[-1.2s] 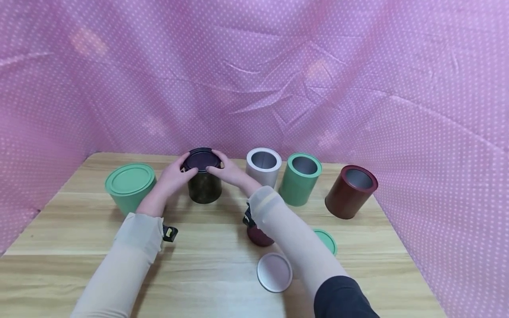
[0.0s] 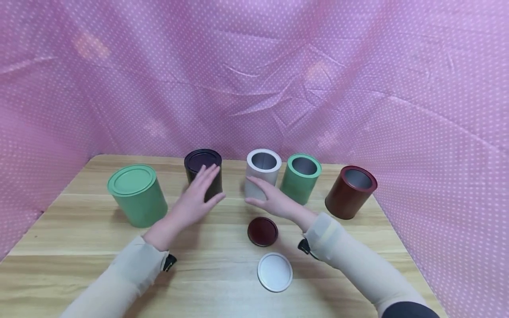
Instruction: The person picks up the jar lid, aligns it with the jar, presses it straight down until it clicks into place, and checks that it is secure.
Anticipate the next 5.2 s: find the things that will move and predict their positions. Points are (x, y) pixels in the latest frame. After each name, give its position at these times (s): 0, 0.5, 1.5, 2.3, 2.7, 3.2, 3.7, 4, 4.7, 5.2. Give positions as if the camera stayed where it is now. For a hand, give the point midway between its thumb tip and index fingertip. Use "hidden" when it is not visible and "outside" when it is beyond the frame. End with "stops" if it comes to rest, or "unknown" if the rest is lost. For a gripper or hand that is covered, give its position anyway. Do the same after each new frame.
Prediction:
white round lid: (274, 272) (274, 272) (274, 272) (274, 272) (277, 273) (275, 275) (274, 273) (274, 273) (273, 266) (272, 256)
left hand: (219, 180) (240, 208) (261, 262) (259, 272) (259, 273) (258, 274) (257, 273) (257, 276) (258, 268) (258, 255)
right hand: (244, 187) (266, 208) (287, 263) (281, 269) (281, 271) (279, 272) (277, 271) (277, 271) (278, 264) (278, 253)

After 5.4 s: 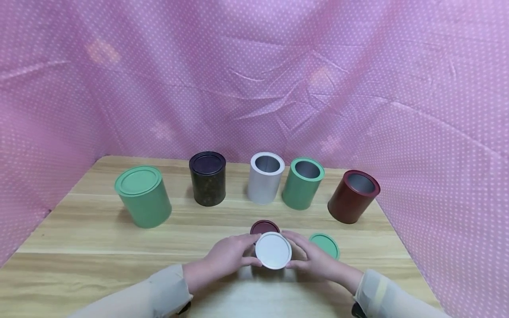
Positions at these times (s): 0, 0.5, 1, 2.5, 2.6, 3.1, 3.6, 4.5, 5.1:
white round lid: (274, 251) (273, 232) (275, 216) (272, 172) (272, 170) (273, 161) (271, 154) (269, 157) (268, 160)
left hand: (259, 249) (259, 230) (260, 215) (258, 170) (258, 168) (259, 160) (258, 153) (256, 156) (256, 159)
right hand: (278, 247) (279, 230) (282, 214) (280, 170) (280, 168) (280, 159) (278, 153) (276, 156) (274, 159)

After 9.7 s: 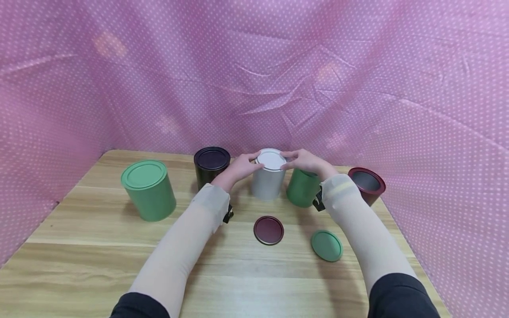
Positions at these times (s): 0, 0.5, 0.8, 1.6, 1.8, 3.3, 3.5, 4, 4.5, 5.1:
left hand: (259, 157) (258, 155) (258, 156) (258, 156) (258, 156) (282, 171) (291, 179) (306, 204) (312, 223) (314, 235)

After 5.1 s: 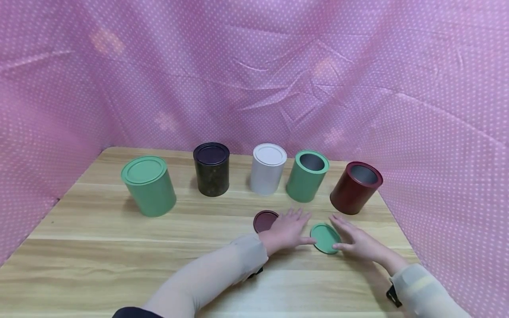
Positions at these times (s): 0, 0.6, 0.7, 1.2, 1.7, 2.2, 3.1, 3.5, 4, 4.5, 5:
left hand: (310, 226) (313, 232) (313, 233) (315, 237) (311, 235) (311, 235) (314, 238) (313, 238) (312, 237) (313, 234) (316, 230)

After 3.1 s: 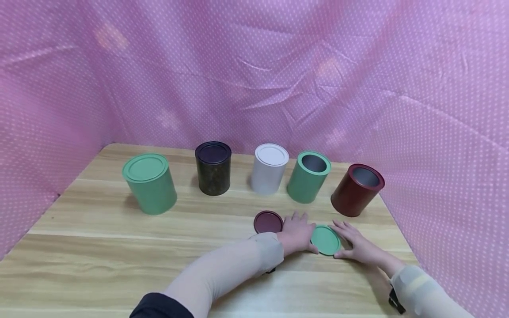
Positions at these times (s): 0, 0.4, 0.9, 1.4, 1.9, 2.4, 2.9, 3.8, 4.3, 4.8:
green round lid: (325, 240) (324, 240) (323, 239) (324, 237) (326, 231) (326, 222) (326, 216) (322, 198) (323, 184) (323, 172)
left hand: (314, 239) (313, 239) (312, 238) (313, 235) (316, 231) (314, 219) (313, 212) (311, 195) (311, 181) (310, 169)
right hand: (328, 241) (326, 241) (326, 240) (327, 238) (329, 231) (329, 224) (328, 217) (326, 200) (327, 186) (328, 173)

